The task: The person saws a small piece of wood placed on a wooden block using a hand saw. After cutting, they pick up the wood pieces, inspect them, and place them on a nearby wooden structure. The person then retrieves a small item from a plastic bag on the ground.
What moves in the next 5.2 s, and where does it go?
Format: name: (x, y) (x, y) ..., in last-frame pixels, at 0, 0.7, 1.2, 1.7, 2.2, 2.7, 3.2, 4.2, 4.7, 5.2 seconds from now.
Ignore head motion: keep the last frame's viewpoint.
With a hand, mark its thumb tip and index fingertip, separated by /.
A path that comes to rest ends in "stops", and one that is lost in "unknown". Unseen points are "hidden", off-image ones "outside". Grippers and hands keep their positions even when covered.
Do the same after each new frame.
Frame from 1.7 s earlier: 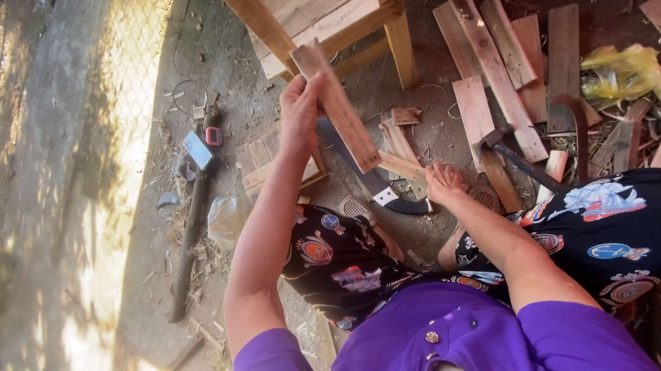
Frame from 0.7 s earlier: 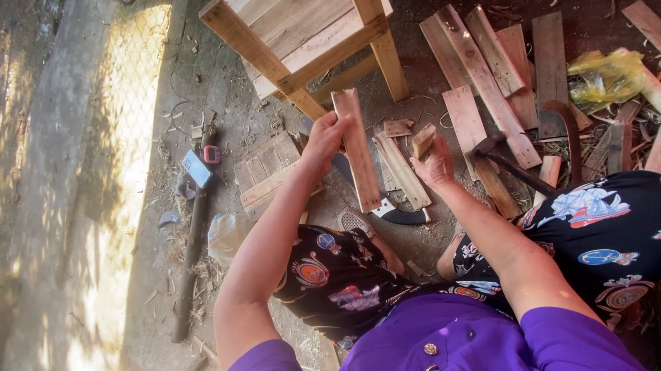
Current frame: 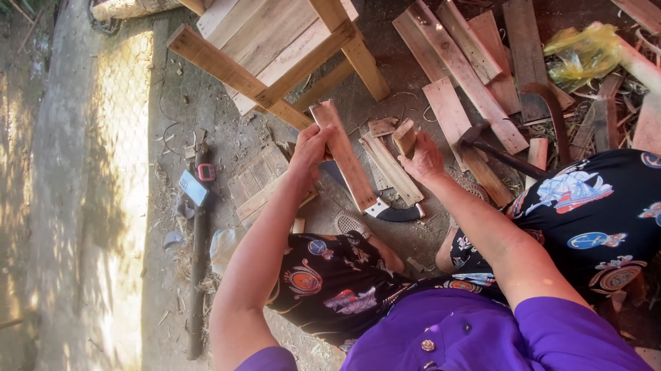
flat thin wooden slat: (344, 155) (307, 133) (332, 167) (361, 124) (374, 107) (385, 78) (373, 65) (382, 76) stops
thick square wooden stick: (405, 139) (414, 139) (423, 129) (407, 108) (392, 100) (397, 82) (386, 67) (417, 134) (412, 131) (411, 133)
left hand: (334, 126)/(335, 132) (284, 127)/(280, 127) (309, 169)/(308, 168) (351, 89)/(347, 91) (370, 72)/(367, 79) (381, 81)/(384, 72) (380, 68)/(375, 61) (382, 67)/(375, 65) (386, 70)/(377, 67) (386, 70)/(376, 67)
right hand: (401, 158)/(413, 138) (393, 148)/(402, 149) (392, 150)/(410, 140) (389, 133)/(404, 120) (386, 118)/(386, 111) (387, 98)/(388, 92) (381, 80)/(378, 76) (405, 147)/(413, 130) (396, 147)/(408, 125) (396, 148)/(406, 129)

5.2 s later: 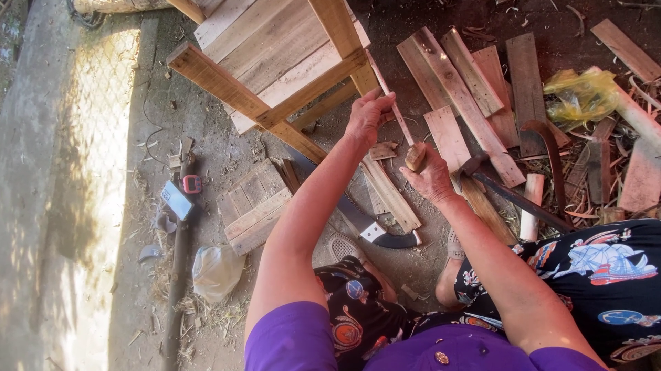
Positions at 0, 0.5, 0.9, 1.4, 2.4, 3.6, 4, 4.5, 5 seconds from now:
flat thin wooden slat: (390, 98) (395, 104) (398, 110) (393, 112) (411, 97) (397, 93) stops
left hand: (394, 94)/(383, 88) (400, 100)/(383, 95) (403, 108)/(386, 100) (408, 122)/(397, 113) (439, 142)/(412, 110) (405, 162)/(402, 143) (410, 158)/(412, 141) (413, 154)/(411, 139) (414, 155)/(406, 139)
right hand: (399, 171)/(410, 153) (396, 171)/(415, 139) (402, 165)/(415, 139) (396, 165)/(412, 131) (408, 165)/(416, 135) (421, 123)/(412, 108) (418, 131)/(411, 112) stops

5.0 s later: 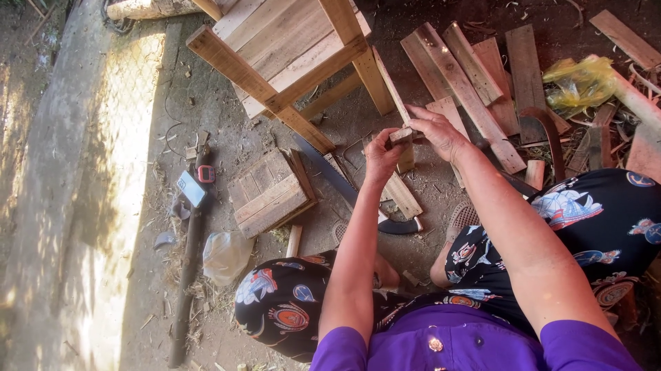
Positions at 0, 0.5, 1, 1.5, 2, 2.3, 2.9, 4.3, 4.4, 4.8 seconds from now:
flat thin wooden slat: (391, 88) (393, 90) (392, 90) (393, 89) (392, 90) (392, 90) (393, 90) (392, 91) (399, 90) (411, 102)
thick square wooden stick: (404, 146) (405, 153) (405, 148) (405, 149) (404, 153) (404, 153) (405, 146) (405, 138) (410, 138) (429, 149)
left hand: (410, 145)/(402, 130) (410, 144)/(403, 130) (401, 147)/(393, 126) (408, 147)/(391, 125) (389, 155)/(384, 127) (395, 145)/(385, 129) (408, 148)/(403, 136) (410, 148)/(406, 141) (415, 150)/(411, 141) (432, 160)/(429, 145)
right hand: (411, 122)/(405, 103) (398, 125)/(402, 105) (384, 138)/(401, 105) (388, 139)/(401, 106) (389, 138)/(403, 105) (388, 139)/(402, 105) (388, 138)/(401, 104) (390, 140)/(406, 107) (393, 139)/(410, 106) (411, 152)/(428, 117)

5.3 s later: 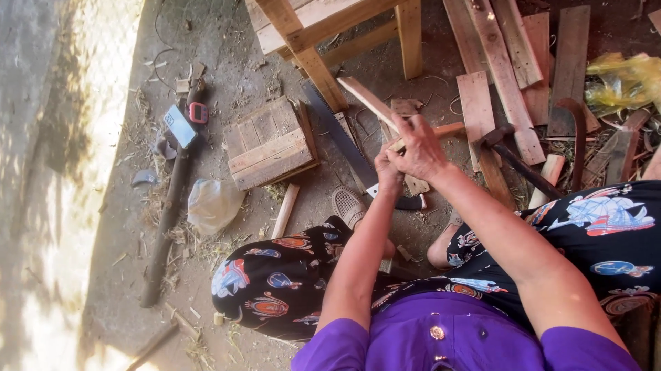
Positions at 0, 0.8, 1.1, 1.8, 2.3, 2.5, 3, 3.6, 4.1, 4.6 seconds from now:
flat thin wooden slat: (372, 104) (358, 120) (361, 122) (365, 109) (363, 126) (364, 133) (339, 154) (301, 140) (266, 154) (277, 149)
thick square wooden stick: (431, 135) (420, 136) (424, 139) (433, 133) (433, 135) (430, 139) (367, 169) (270, 142) (292, 120) (282, 125)
left hand: (417, 148)/(410, 138) (388, 174)/(369, 173) (374, 148)/(368, 154) (398, 133)/(397, 139) (399, 154)/(403, 153) (405, 155)/(401, 164) (364, 161)/(366, 165) (266, 178)/(267, 172) (295, 166)/(287, 159) (308, 165)/(297, 169)
right hand: (387, 151)/(391, 114) (383, 156)/(379, 124) (385, 160)/(382, 129) (383, 153)/(395, 109) (391, 164)/(383, 125) (400, 167)/(384, 135) (372, 160)/(359, 154) (332, 152)/(320, 142) (294, 165)/(282, 157) (306, 170)/(292, 154)

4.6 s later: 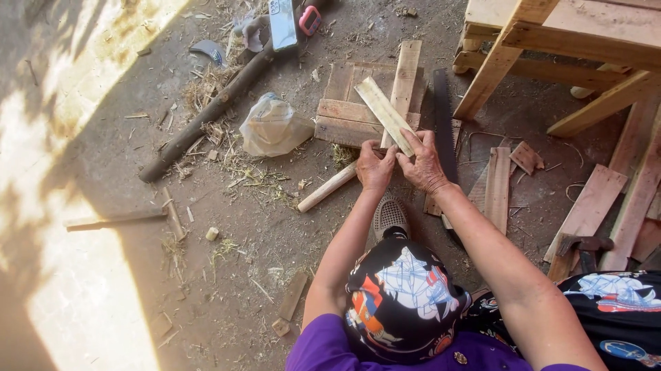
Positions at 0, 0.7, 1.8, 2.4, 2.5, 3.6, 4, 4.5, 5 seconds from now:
flat thin wooden slat: (387, 115) (375, 102) (362, 105) (364, 97) stops
thick square wooden stick: (401, 93) (416, 84) (432, 95) (437, 91) (436, 96) (440, 90) stops
round pale wooden dowel: (328, 187) (328, 187) (328, 187) (328, 187) (328, 187) (322, 176) (311, 140) (354, 102) (357, 106)
left hand: (397, 149)/(380, 142) (390, 146)/(383, 136) (387, 146)/(383, 137) (383, 130)/(387, 129) (387, 131)/(388, 129) (321, 187)/(315, 174) (307, 158)/(299, 146) (352, 115)/(346, 99) (380, 117)/(378, 118)
right hand: (399, 155)/(400, 131) (399, 136)/(406, 123) (390, 131)/(405, 127) (392, 128)/(408, 124) (393, 124)/(414, 118) (391, 128)/(394, 110) stops

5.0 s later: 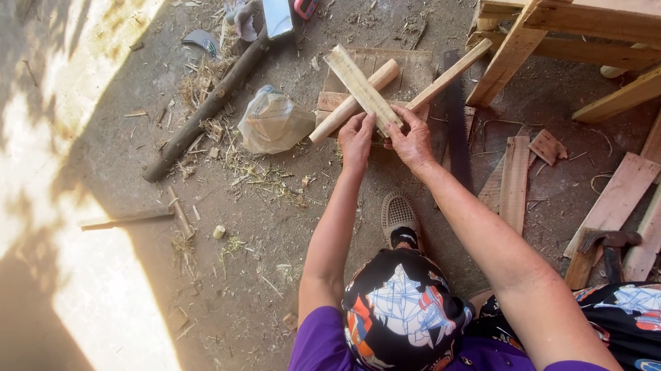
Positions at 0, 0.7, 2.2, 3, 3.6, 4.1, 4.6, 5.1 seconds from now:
thick square wooden stick: (444, 79) (443, 85) (437, 81) (439, 81) (433, 88) stops
right hand: (387, 122)/(392, 102) (401, 115)/(391, 102) (384, 125)/(388, 109) (387, 123)/(391, 106) (413, 134)/(419, 118) (475, 176)/(484, 168) (458, 187)/(470, 172) (412, 120)/(409, 108)

